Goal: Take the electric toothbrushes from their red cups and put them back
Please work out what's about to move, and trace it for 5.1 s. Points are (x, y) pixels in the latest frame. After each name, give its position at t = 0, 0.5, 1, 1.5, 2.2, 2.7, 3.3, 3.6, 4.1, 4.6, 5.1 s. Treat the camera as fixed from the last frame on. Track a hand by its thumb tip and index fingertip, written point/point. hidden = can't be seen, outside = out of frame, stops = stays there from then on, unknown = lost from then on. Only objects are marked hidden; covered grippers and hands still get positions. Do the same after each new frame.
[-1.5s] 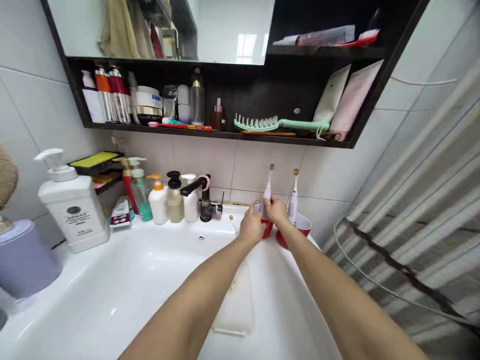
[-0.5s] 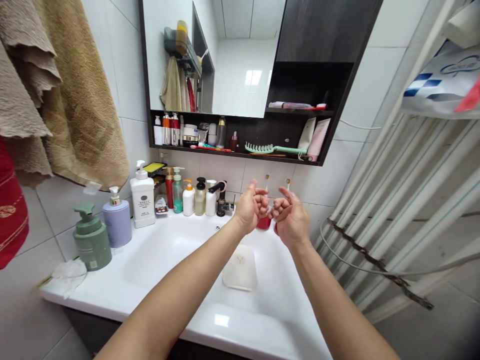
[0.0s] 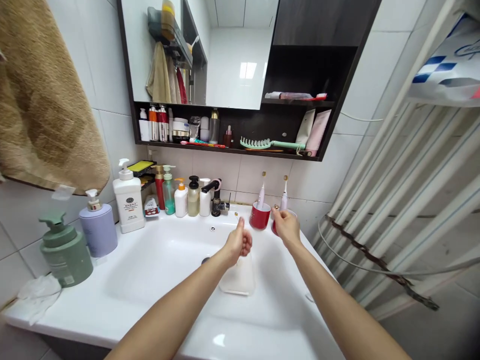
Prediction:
Hello Kitty electric toothbrush: (283, 203) (283, 203) (250, 242) (239, 239) (239, 257) (245, 261) (244, 262) (244, 260) (242, 254) (240, 250) (244, 263)
red cup with gold ornament: (277, 226) (288, 235) (247, 264) (236, 252) stops
toothbrush head with yellow bristles: (285, 183) (285, 183) (257, 212) (242, 210) (252, 211) (259, 218) (261, 218) (266, 218) (234, 219) stops
toothbrush head with yellow bristles: (237, 216) (237, 216) (237, 216) (237, 216) (237, 216) (237, 216) (237, 216) (237, 216) (236, 216) (235, 217) (264, 220)
left hand: (240, 216)/(249, 241) (237, 244)/(242, 262) (249, 239)/(245, 228) (236, 245)/(235, 234) (238, 237)/(248, 253) (245, 243)/(250, 259) (246, 244)/(251, 260) (248, 247)/(250, 262) (239, 238)/(246, 253) (237, 235)/(245, 251) (247, 248)/(251, 263)
right hand: (275, 208)/(275, 217) (289, 231)/(290, 233) (251, 262)/(251, 263) (243, 242)/(245, 234) (249, 226)/(243, 226) (255, 225)/(252, 227) (256, 225)/(253, 228) (262, 223)/(259, 224) (231, 218)/(232, 219) (237, 219)/(238, 217) (257, 223)/(258, 225)

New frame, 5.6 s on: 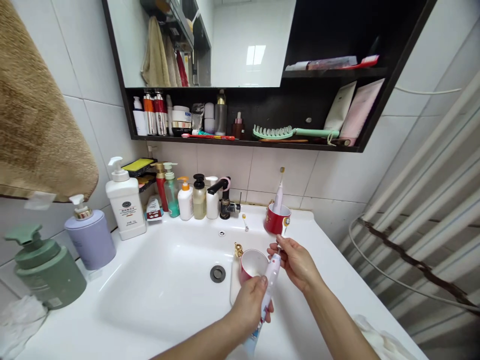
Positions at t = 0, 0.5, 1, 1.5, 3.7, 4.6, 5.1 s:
Hello Kitty electric toothbrush: (265, 297) (262, 296) (260, 293) (260, 295) (232, 326) (237, 336) (233, 332)
toothbrush head with yellow bristles: (283, 232) (279, 230) (277, 227) (273, 229) (246, 238) (250, 242) (249, 242)
crumpled white tissue: (377, 339) (377, 339) (377, 339) (377, 339) hidden outside outside
left hand: (265, 273)/(269, 291) (261, 271)/(268, 292) (257, 266)/(269, 287) (256, 269)/(269, 288) (234, 289)/(241, 305) (236, 294)/(251, 307) (234, 293)/(248, 310)
right hand: (276, 236)/(278, 242) (272, 237)/(277, 245) (271, 236)/(266, 243) (268, 236)/(261, 242) unknown

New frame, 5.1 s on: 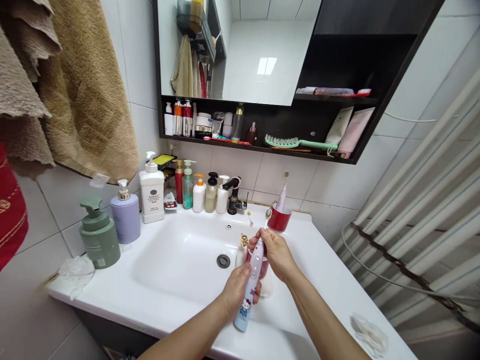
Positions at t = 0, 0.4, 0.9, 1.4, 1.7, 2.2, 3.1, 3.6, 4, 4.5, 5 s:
Hello Kitty electric toothbrush: (250, 284) (250, 285) (251, 284) (270, 240) (267, 236) (289, 236) (311, 208) stops
pink and blue electric toothbrush: (281, 200) (281, 200) (281, 200) (281, 200) (281, 200) (281, 200) (281, 200) (277, 224) (265, 238) (288, 239) (278, 256)
red cup with gold ornament: (260, 264) (260, 264) (260, 264) (259, 263) (260, 262) (283, 260) (304, 228) stops
red cup with gold ornament: (279, 218) (279, 218) (279, 218) (279, 218) (279, 218) (279, 218) (279, 218) (275, 243) (261, 262) (261, 259) (257, 255)
toothbrush head with yellow bristles: (266, 220) (268, 219) (270, 219) (302, 204) (280, 204) (300, 206) (318, 188) stops
toothbrush head with pale yellow bristles: (286, 180) (286, 180) (286, 180) (286, 180) (286, 180) (286, 180) (286, 180) (285, 197) (275, 209) (301, 195) (295, 216)
left hand: (250, 260)/(259, 276) (251, 261)/(259, 277) (251, 260)/(262, 277) (255, 246)/(259, 247) (261, 265)/(266, 257) (285, 258)/(288, 257) (302, 223)/(304, 216) (278, 248)/(281, 243) (264, 265)/(266, 259) (265, 250)/(267, 251) (274, 245)/(280, 264)
right hand: (260, 228)/(258, 237) (261, 229)/(259, 238) (263, 228)/(260, 237) (279, 225)/(276, 223) (271, 221)/(269, 220) (291, 226)/(286, 225) (312, 206)/(308, 206) (287, 221)/(287, 216) (269, 230)/(266, 226) (296, 221)/(290, 219) (293, 220)/(289, 220)

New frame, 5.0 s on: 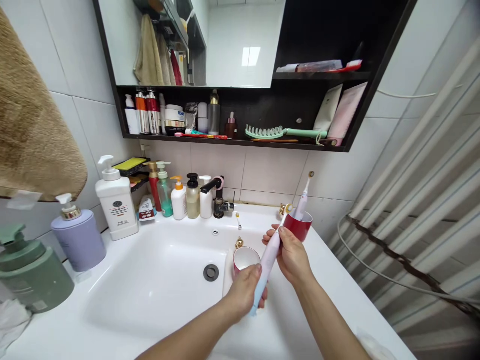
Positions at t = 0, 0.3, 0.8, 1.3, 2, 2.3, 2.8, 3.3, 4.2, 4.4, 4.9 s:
pink and blue electric toothbrush: (265, 270) (268, 273) (268, 281) (268, 278) (267, 282) (268, 276) (255, 265) (250, 259) (271, 285) (270, 286) (267, 283)
toothbrush head with yellow bristles: (239, 220) (239, 220) (239, 220) (239, 220) (239, 220) (239, 220) (239, 220) (236, 217) (298, 226) (294, 225) (280, 225)
toothbrush head with pale yellow bristles: (284, 218) (286, 219) (284, 222) (284, 223) (286, 226) (287, 226) hidden hidden (245, 217) stops
left hand: (259, 261)/(267, 283) (262, 262)/(269, 284) (259, 263)/(271, 290) (261, 264)/(269, 288) (260, 262)/(271, 291) (262, 266)/(267, 287) (245, 250)/(258, 270) (240, 243)/(254, 263) (264, 268)/(272, 293) (264, 268)/(271, 293) (260, 266)/(269, 291)
right hand: (280, 226)/(276, 226) (280, 228)/(279, 229) stops

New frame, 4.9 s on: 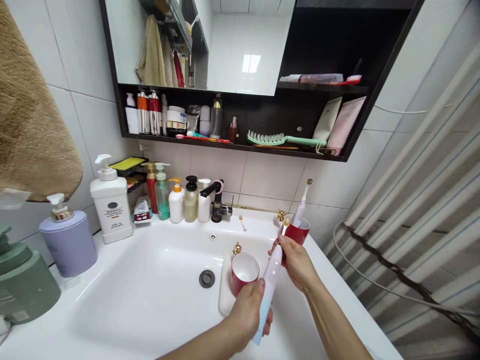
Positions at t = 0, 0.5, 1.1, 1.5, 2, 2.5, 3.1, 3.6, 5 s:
Hello Kitty electric toothbrush: (299, 213) (299, 213) (299, 213) (299, 213) (299, 213) (299, 213) (299, 213) (299, 213) (238, 247)
pink and blue electric toothbrush: (267, 292) (263, 275) (250, 256) (269, 216) (271, 203) stops
red cup with gold ornament: (296, 231) (296, 231) (296, 231) (296, 231) (296, 231) (296, 231) (293, 232) (290, 234) (247, 284)
red cup with gold ornament: (244, 273) (244, 273) (246, 280) (265, 239) (269, 226) stops
toothbrush head with yellow bristles: (281, 232) (281, 217) (255, 220) (276, 187) (274, 181) stops
toothbrush head with yellow bristles: (307, 189) (307, 189) (307, 189) (307, 189) (307, 189) (307, 189) (307, 189) (307, 189) (225, 194)
left hand: (260, 274)/(268, 300) (255, 262)/(266, 285) (245, 290)/(248, 283) (266, 243)/(268, 240) (272, 224)/(272, 219) (275, 212)/(262, 189) (259, 197)/(280, 222) (249, 233)/(259, 267) (240, 231)/(240, 228)
right hand: (279, 235)/(276, 244) (279, 236)/(265, 241) (249, 255)/(246, 253) (269, 216)/(266, 218) (271, 205)/(270, 204) (284, 212)/(294, 195) (333, 212)/(310, 227) (295, 223)/(295, 229) (255, 280)/(253, 268)

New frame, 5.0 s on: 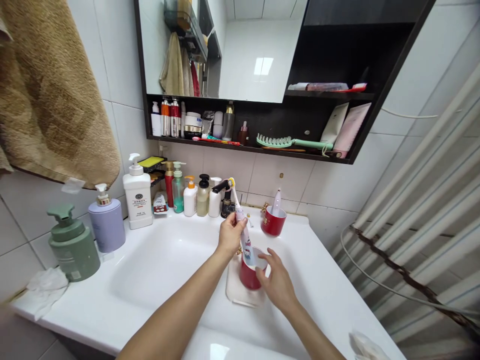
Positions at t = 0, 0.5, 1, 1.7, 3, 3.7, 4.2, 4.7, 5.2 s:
Hello Kitty electric toothbrush: (245, 240) (257, 280) (257, 284) (257, 285) (255, 274) (259, 291) stops
red cup with gold ornament: (252, 270) (250, 257) stops
toothbrush head with yellow bristles: (234, 191) (275, 222) (276, 225) (276, 226) (244, 216) stops
toothbrush head with pale yellow bristles: (250, 219) (250, 219) (250, 219) (250, 219) (250, 219) (280, 233) (279, 230) stops
left hand: (247, 221)/(247, 219) (258, 253)/(268, 268) (256, 251)/(266, 276) (255, 252)/(265, 276) (242, 244)/(256, 261) (257, 255)/(269, 281) stops
right hand: (260, 265)/(258, 256) (270, 231)/(266, 231) (271, 233)/(268, 236) (270, 233)/(268, 237) (248, 223)/(249, 222) (275, 231)/(276, 237) (272, 232)/(272, 239) (271, 232)/(271, 240) (271, 232)/(269, 240)

